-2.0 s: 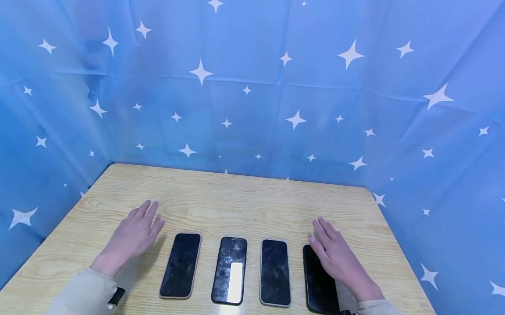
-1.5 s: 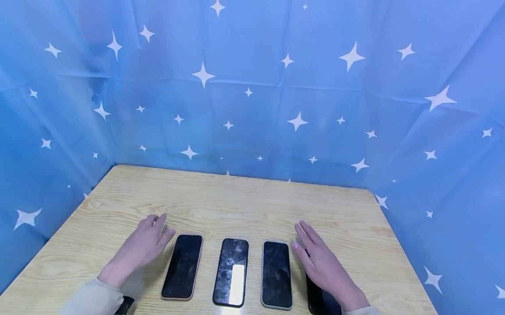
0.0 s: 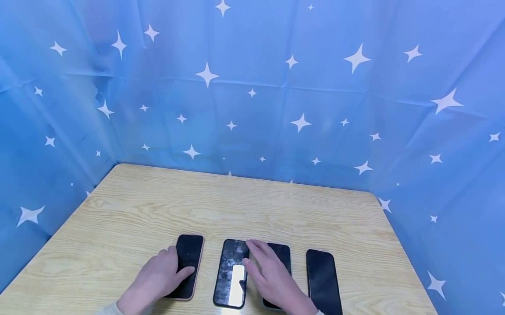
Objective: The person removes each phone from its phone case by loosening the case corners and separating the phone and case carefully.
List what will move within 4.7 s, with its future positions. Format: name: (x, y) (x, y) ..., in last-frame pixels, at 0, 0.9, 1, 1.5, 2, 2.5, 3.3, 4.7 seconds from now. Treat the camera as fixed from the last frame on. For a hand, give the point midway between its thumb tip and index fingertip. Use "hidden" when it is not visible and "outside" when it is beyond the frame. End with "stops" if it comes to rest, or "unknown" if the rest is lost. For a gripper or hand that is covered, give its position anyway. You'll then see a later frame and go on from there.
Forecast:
smartphone with black screen: (185, 265) (186, 266) (186, 266) (194, 263) (204, 255) (223, 239) (243, 228) (252, 222)
pink phone case: (185, 266) (186, 267) (186, 267) (194, 264) (203, 255) (223, 240) (242, 229) (251, 223)
left hand: (189, 262) (188, 265) (189, 267) (195, 264) (204, 261) (224, 244) (242, 232) (245, 233)
right hand: (252, 249) (240, 247) (240, 247) (246, 243) (250, 237) (259, 222) (266, 204) (274, 200)

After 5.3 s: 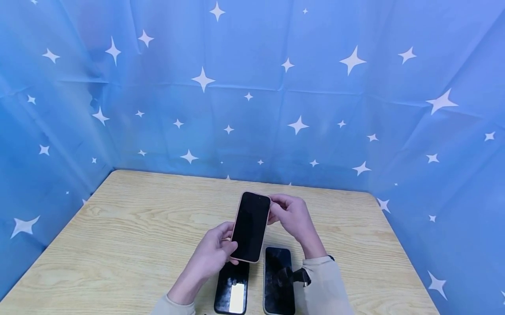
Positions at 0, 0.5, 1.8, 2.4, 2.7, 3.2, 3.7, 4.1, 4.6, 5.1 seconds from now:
smartphone with black screen: (251, 227) (250, 227) (243, 217) (238, 209) stops
pink phone case: (251, 227) (250, 227) (243, 217) (238, 210) stops
left hand: (247, 235) (246, 237) (239, 227) (236, 220) stops
right hand: (273, 203) (273, 203) (263, 207) (257, 233) (258, 237) (255, 232) (253, 229) (254, 229) (256, 232) (257, 239)

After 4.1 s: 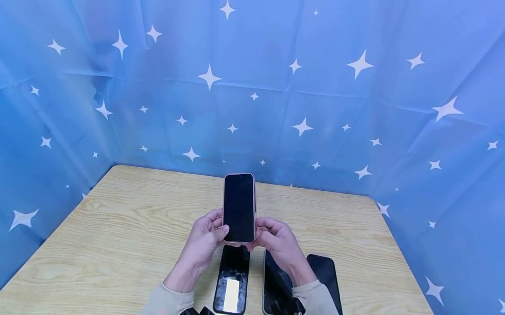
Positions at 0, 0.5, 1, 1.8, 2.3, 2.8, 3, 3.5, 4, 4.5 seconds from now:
smartphone with black screen: (239, 208) (236, 208) (240, 210) (243, 213) (243, 214) (243, 214) (244, 214) (245, 213) (248, 211) (254, 209)
pink phone case: (241, 209) (236, 209) (239, 210) (242, 214) (241, 214) (240, 215) (239, 216) (231, 215) stops
left hand: (238, 218) (235, 219) (238, 220) (240, 222) (240, 222) (240, 222) (239, 222) (237, 222) (233, 222) (224, 224)
right hand: (257, 230) (259, 233) (260, 239) (257, 241) (259, 240) (259, 240) (260, 240) (261, 239) (265, 236) (270, 233)

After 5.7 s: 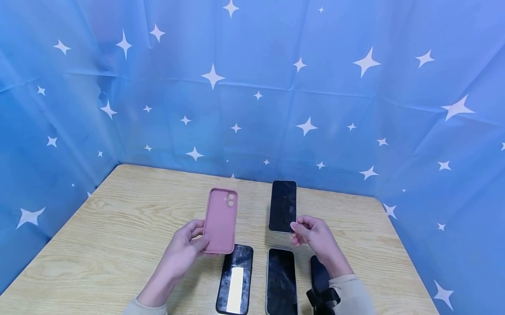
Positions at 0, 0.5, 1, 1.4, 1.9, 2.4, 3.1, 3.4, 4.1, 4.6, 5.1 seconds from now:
smartphone with black screen: (282, 207) (296, 207) (306, 209) (311, 211) (315, 214) stops
pink phone case: (220, 220) (220, 222) (216, 225) (213, 227) (209, 229) (207, 238) (204, 255) (204, 260) (202, 264) (203, 270) (200, 266)
left hand: (216, 230) (214, 231) (210, 235) (206, 239) (201, 242) (198, 249) (193, 265) (192, 270) (191, 278) (190, 287) (190, 280)
right hand: (299, 227) (311, 226) (321, 226) (327, 228) (330, 230) (331, 232) (333, 233) (333, 234) (335, 232) (335, 231) (326, 227)

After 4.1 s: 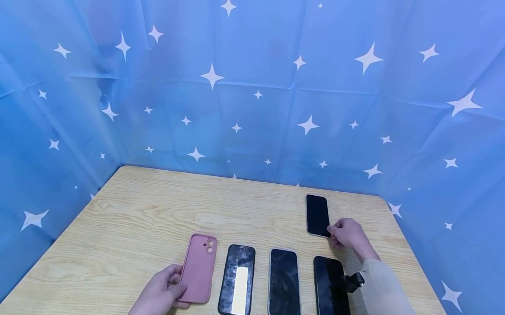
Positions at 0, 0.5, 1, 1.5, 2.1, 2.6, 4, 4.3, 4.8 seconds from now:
smudged smartphone in black case: (237, 280) (237, 280) (237, 280) (237, 280) (237, 280) (237, 280) (240, 279) (240, 278) (243, 265)
left hand: (192, 279) (191, 288) (192, 281) (199, 272) (220, 276) (230, 281) (231, 286) (232, 286) (234, 270)
right hand: (338, 232) (338, 231) (329, 227) (309, 229) (288, 235) (275, 246) (269, 254) (269, 254) (271, 243)

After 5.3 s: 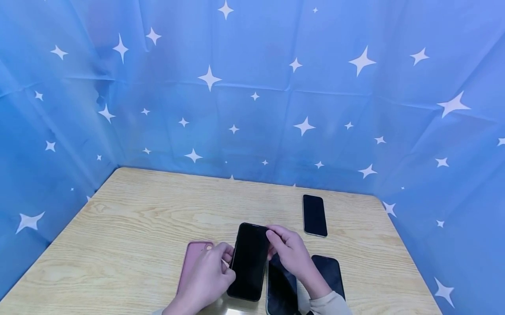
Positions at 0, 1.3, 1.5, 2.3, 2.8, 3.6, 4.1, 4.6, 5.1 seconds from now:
smudged smartphone in black case: (249, 262) (252, 254) (251, 254) (251, 255) (247, 245) (242, 229) (244, 225) stops
left hand: (238, 265) (244, 274) (243, 275) (243, 275) (242, 263) (240, 250) (241, 245) stops
right hand: (271, 230) (277, 230) (278, 234) (277, 232) (272, 232) (259, 254) stops

